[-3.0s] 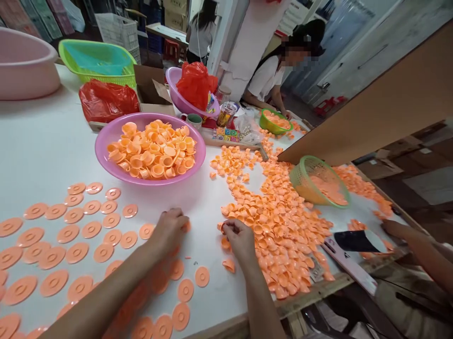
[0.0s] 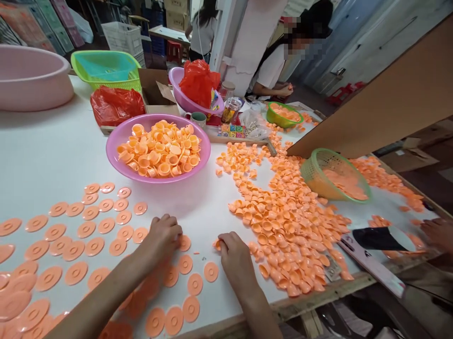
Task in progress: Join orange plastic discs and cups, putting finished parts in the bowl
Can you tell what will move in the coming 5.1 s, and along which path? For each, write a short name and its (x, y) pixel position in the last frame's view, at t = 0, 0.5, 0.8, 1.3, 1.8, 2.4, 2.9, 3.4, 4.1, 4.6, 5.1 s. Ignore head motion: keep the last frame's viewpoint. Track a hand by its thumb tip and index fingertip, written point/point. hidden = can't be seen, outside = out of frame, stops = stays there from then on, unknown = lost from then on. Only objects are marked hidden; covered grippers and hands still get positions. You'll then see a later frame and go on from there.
orange plastic disc: (184, 243) (198, 235) (198, 234) (199, 231) (195, 236) hidden hidden hidden hidden hidden hidden
orange plastic cup: (218, 245) (202, 234) (203, 235) (200, 235) (196, 242) hidden hidden hidden hidden hidden hidden
orange plastic disc: (157, 228) (157, 228) (157, 228) (157, 228) (157, 228) (157, 228) (173, 227) (189, 226) (186, 228) (189, 224) (185, 234)
orange plastic cup: hidden hidden hidden (227, 242) (227, 242) (227, 242) (220, 242) (216, 247) (189, 228) (191, 227) (185, 239)
left hand: (176, 239)/(180, 243) (194, 236)/(198, 238) (198, 233)/(197, 238) (198, 236)/(199, 234) (194, 239)/(201, 235) (178, 141)/(172, 132) (165, 225)/(172, 227) (183, 228)/(189, 223) (186, 230)/(191, 225) (185, 224)/(185, 231) (185, 242)/(189, 232)
right hand: (226, 242)/(216, 242) (207, 231)/(205, 237) (207, 231)/(204, 236) (207, 235)/(202, 234) (200, 242)/(195, 238) (234, 228)/(229, 226) (227, 234)/(222, 237) (223, 240)/(214, 238) (194, 225)/(195, 230) (192, 225)/(194, 228) (194, 239)/(189, 230)

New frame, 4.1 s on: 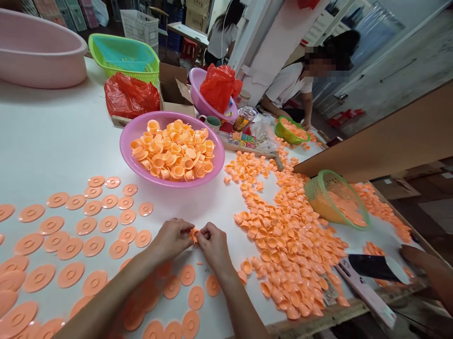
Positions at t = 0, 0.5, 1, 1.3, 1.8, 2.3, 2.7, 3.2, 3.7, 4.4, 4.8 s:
orange plastic disc: (193, 234) (196, 231) (196, 245) (196, 253) hidden hidden hidden hidden hidden hidden hidden
orange plastic cup: (196, 235) (198, 234) (196, 250) (195, 258) hidden hidden hidden hidden hidden hidden hidden
orange plastic disc: (143, 238) (143, 238) (143, 238) (143, 238) (143, 238) (168, 239) (197, 234) (197, 234) (199, 241) stops
orange plastic cup: hidden hidden hidden hidden hidden (240, 261) (208, 238) (200, 234) (202, 234) (202, 238) (202, 245)
left hand: (192, 237)/(197, 233) (191, 230)/(191, 238) (197, 254)/(199, 242) (197, 257)/(203, 248) (201, 156)/(188, 140) (169, 246)/(178, 244) (190, 237)/(198, 229) (191, 232)/(194, 237) (190, 232)/(196, 235) (195, 233)/(199, 233) (197, 233)/(195, 241)
right hand: (201, 233)/(202, 239) (199, 232)/(200, 236) (204, 250)/(200, 239) (201, 259)/(198, 254) (249, 249)/(242, 244) (245, 265)/(237, 258) (212, 236)/(210, 237) (201, 231)/(203, 233) (204, 231)/(208, 234) (205, 237)/(208, 240) (204, 235)/(207, 242)

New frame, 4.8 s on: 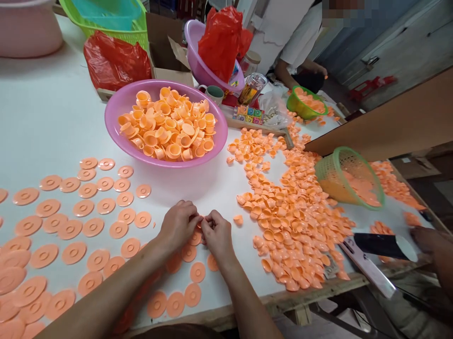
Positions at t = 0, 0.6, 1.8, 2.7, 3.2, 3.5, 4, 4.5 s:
orange plastic disc: (195, 237) hidden (203, 224) (203, 215) (205, 220) hidden hidden hidden
orange plastic cup: hidden hidden (235, 222) (206, 217) (206, 223) hidden hidden hidden
orange plastic disc: (189, 252) (189, 252) (189, 252) (189, 252) (189, 252) (189, 252) (200, 234) (197, 228)
orange plastic cup: hidden hidden hidden hidden hidden hidden (241, 229) (202, 229)
left hand: (197, 212)/(195, 220) (202, 235)/(205, 225) (197, 222)/(201, 224) (201, 214)/(204, 217) (198, 210)/(202, 212) (192, 128)/(176, 110) (192, 232)/(198, 232) (197, 230)/(199, 225)
right hand: (204, 215)/(207, 220) (208, 231)/(200, 222) (236, 218)/(236, 219) (205, 217)/(209, 220) (212, 222)/(209, 216) (288, 242)/(280, 238) (247, 225)/(241, 225) (205, 225)/(205, 229)

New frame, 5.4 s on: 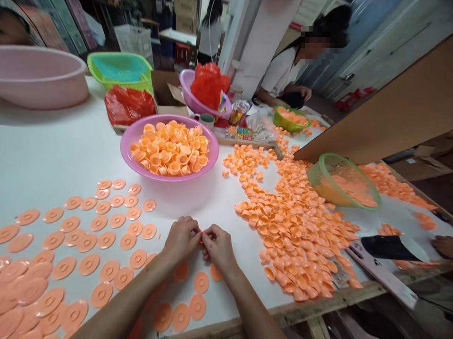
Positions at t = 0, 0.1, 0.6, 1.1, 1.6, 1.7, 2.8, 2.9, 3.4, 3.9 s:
orange plastic disc: (200, 234) (199, 229) (204, 247) (206, 237) hidden hidden hidden hidden hidden hidden
orange plastic cup: (202, 237) (200, 233) (205, 254) (206, 241) hidden hidden hidden hidden hidden hidden
orange plastic disc: (216, 271) (216, 271) (216, 271) (216, 271) (216, 271) (216, 271) (216, 253) (216, 253) (217, 254) (210, 244)
orange plastic cup: hidden hidden hidden hidden hidden (277, 241) (220, 258) (219, 254) (219, 256) (212, 248)
left hand: (198, 231)/(199, 235) (199, 231)/(203, 226) (204, 255)/(206, 249) (206, 235)/(209, 234) (203, 223)/(207, 220) (199, 253)/(214, 250) (216, 254)/(218, 252) (217, 252)/(218, 254) (216, 252)/(219, 254) (215, 255)/(212, 236)
right hand: (202, 232)/(202, 237) (205, 233)/(202, 237) (211, 252)/(205, 248) (210, 243)/(208, 232) (285, 243)/(282, 244) (274, 239)/(273, 240) (221, 253)/(223, 260) (221, 253)/(223, 259) (219, 252)/(221, 259) (219, 251)/(216, 256)

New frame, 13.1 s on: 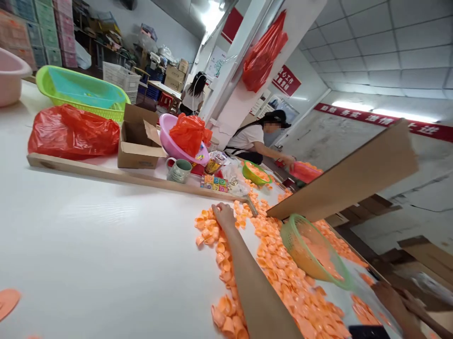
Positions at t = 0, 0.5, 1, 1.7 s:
bunch of loose orange cups: (212, 228) (211, 290) (203, 291) outside
right hand: (215, 205)/(216, 208) (215, 246)/(214, 242) (151, 271)/(161, 246) outside

